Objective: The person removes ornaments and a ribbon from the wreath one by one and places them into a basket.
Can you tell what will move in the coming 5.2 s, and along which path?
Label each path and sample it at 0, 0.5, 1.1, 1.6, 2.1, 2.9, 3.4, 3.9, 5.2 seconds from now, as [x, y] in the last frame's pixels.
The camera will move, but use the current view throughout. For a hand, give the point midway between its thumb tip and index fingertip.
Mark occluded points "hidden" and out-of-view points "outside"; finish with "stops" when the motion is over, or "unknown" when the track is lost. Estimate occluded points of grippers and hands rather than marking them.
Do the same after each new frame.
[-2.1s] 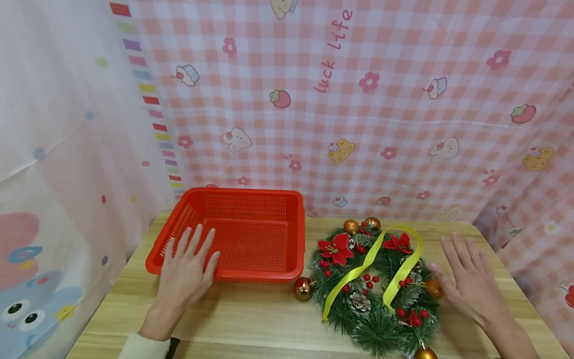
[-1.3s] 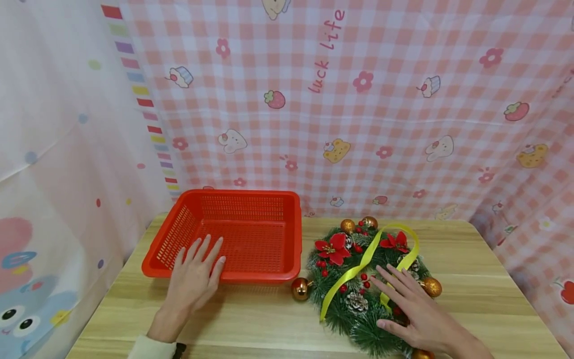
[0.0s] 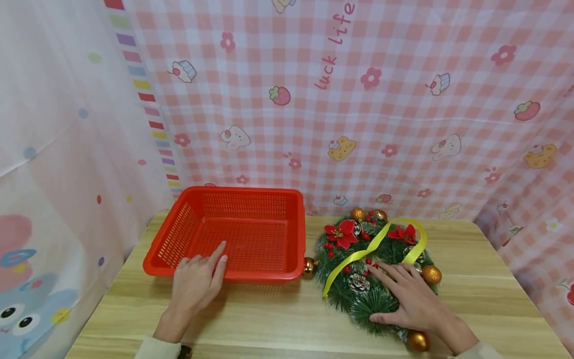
shiny gold ball ornament: [309, 266] [309, 266] [309, 266] [309, 266] [309, 266] [309, 266] [325, 303] hidden hidden
glittery gold ball ornament: [358, 214] [358, 214] [358, 214] [358, 214] [358, 214] [358, 214] [345, 224] stops
shiny gold ball ornament: [379, 216] [379, 216] [379, 216] [379, 216] [379, 216] [379, 216] [365, 214] stops
left hand: [227, 248] [234, 250] [287, 259] [288, 257] [288, 254] [287, 255] [288, 255] [338, 290] [333, 266]
right hand: [363, 284] [363, 286] [371, 291] [364, 278] [345, 258] [344, 267] [350, 278] stops

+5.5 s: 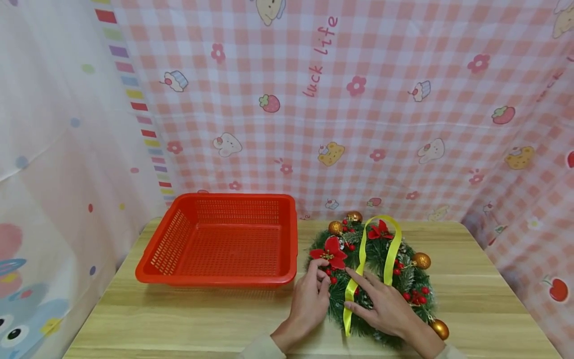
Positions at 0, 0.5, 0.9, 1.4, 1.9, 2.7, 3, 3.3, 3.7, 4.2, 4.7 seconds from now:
shiny gold ball ornament: hidden hidden hidden hidden hidden [250, 242] [252, 244] [264, 251] [254, 236] stops
left hand: [327, 267] [327, 264] [336, 264] [343, 270] [329, 249] [270, 226] [270, 228] [278, 233] [297, 241] stops
right hand: [340, 281] [341, 280] [341, 281] [342, 281] [341, 281] [340, 280] [340, 280] [340, 280] [341, 281] [350, 287] [343, 267]

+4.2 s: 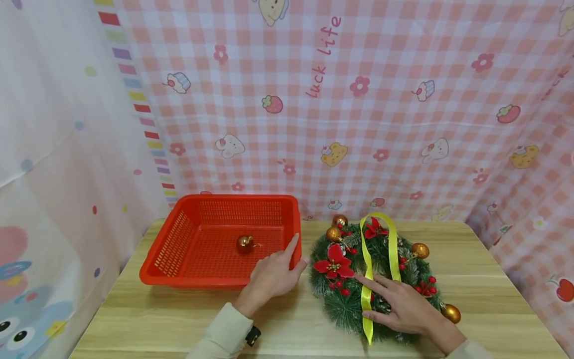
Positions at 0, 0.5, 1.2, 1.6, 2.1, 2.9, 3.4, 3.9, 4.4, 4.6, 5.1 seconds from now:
glittery gold ball ornament: [334, 234] [334, 234] [334, 234] [332, 237] [323, 248] [325, 259] [325, 259] [325, 259] [325, 259] [324, 260] [335, 258]
shiny gold ball ornament: [340, 221] [340, 221] [340, 221] [336, 222] [319, 231] [312, 242] stops
left hand: [302, 242] [301, 242] [302, 243] [302, 242] [302, 243] [302, 242] [302, 242] [302, 242] [310, 245] [330, 249] [340, 254]
right hand: [354, 288] [347, 268] [332, 260] [330, 267] [334, 280] [355, 274] [346, 278] [350, 280] stops

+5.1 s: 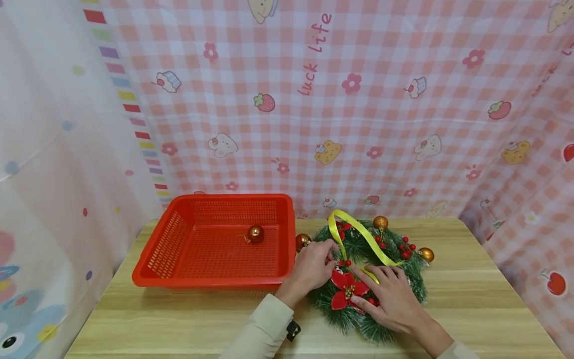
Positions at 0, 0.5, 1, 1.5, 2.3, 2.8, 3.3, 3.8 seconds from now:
glittery gold ball ornament: [329, 256] [330, 256] [335, 254] [342, 253] [344, 251] [342, 249] [339, 246] [331, 244]
left hand: [334, 252] [334, 253] [342, 252] [350, 251] [353, 250] [350, 250] [347, 247] [340, 241]

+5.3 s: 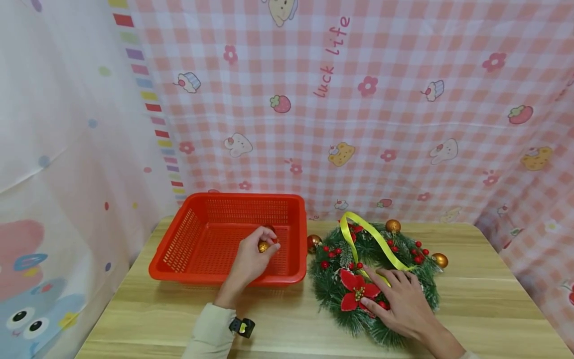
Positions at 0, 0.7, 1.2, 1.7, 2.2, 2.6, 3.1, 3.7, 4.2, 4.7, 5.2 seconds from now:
glittery gold ball ornament: [263, 246] [264, 247] [282, 268] stops
shiny gold ball ornament: [314, 243] [314, 243] [314, 243] [314, 243] [314, 243] [314, 243] [314, 243] [314, 243] [313, 256] [313, 278] [315, 285]
left hand: [277, 240] [278, 241] [284, 235] [309, 240] stops
right hand: [357, 278] [358, 278] [357, 279] [358, 278] [364, 282] [366, 277] [339, 261] [335, 263] [336, 271] [345, 283] [355, 284]

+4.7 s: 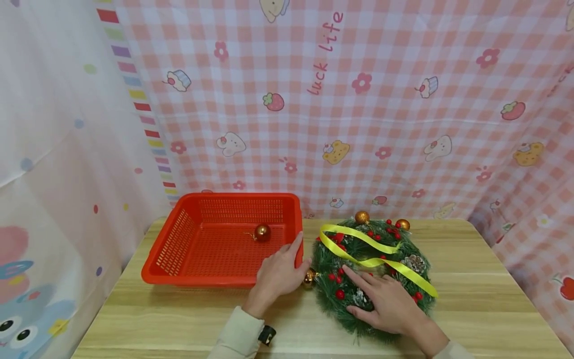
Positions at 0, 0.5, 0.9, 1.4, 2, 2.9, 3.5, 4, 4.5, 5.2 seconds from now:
shiny gold ball ornament: [309, 278] [311, 284] [311, 284] [311, 284] [320, 298] [322, 301] hidden hidden hidden hidden
left hand: [304, 241] [304, 241] [305, 241] [304, 241] [304, 242] [329, 265] [337, 278] [336, 277] [337, 270] [346, 274]
right hand: [341, 282] [351, 283] [383, 262] [390, 260] [393, 250] [390, 241] stops

